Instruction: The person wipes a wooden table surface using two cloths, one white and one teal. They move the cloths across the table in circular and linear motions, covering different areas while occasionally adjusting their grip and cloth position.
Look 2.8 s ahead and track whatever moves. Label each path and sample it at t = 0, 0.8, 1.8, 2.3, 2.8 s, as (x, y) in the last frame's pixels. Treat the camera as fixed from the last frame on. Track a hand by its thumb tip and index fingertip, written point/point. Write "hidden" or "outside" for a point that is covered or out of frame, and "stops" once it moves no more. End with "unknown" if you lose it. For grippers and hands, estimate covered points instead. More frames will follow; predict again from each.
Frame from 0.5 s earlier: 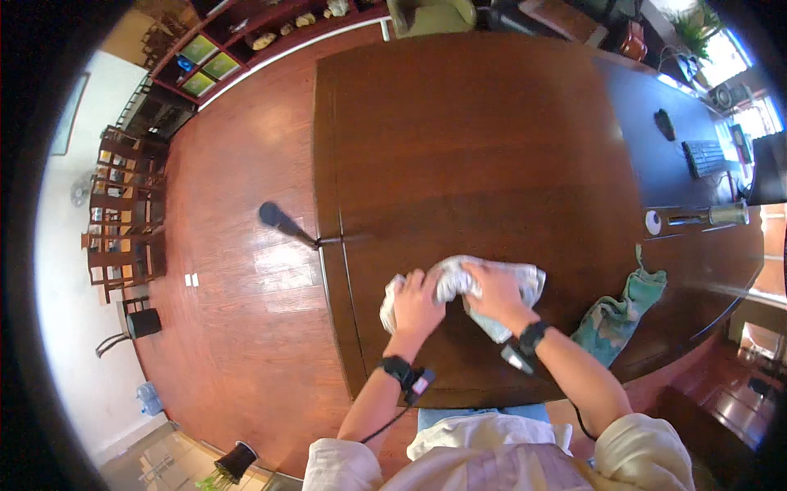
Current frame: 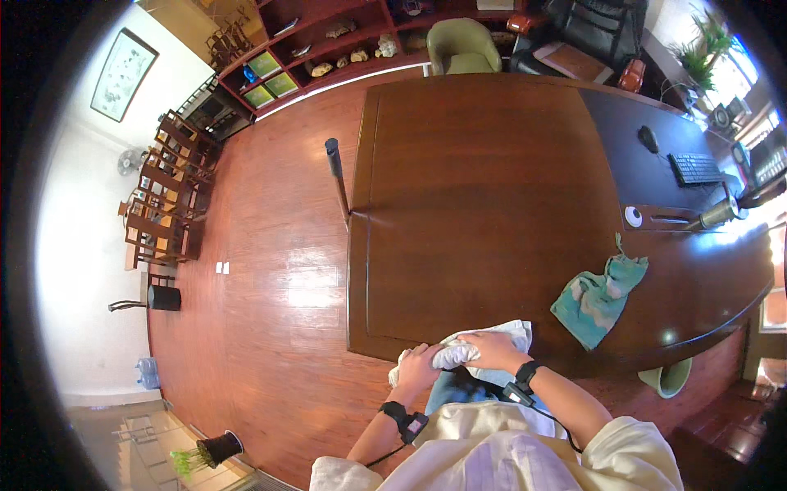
white cloth: (460, 352) (496, 256) (490, 329) (337, 423) (321, 427)
teal patterned cloth: (598, 298) (598, 298) (598, 298) (593, 297) (434, 284)
left hand: (440, 367)/(442, 347) (469, 252)/(475, 236) (467, 335)/(471, 321) (332, 461)/(323, 452) (309, 454)/(299, 449)
right hand: (464, 365)/(459, 338) (502, 263)/(503, 240) (491, 344)/(494, 312) (603, 274)/(628, 262) (414, 286)/(402, 258)

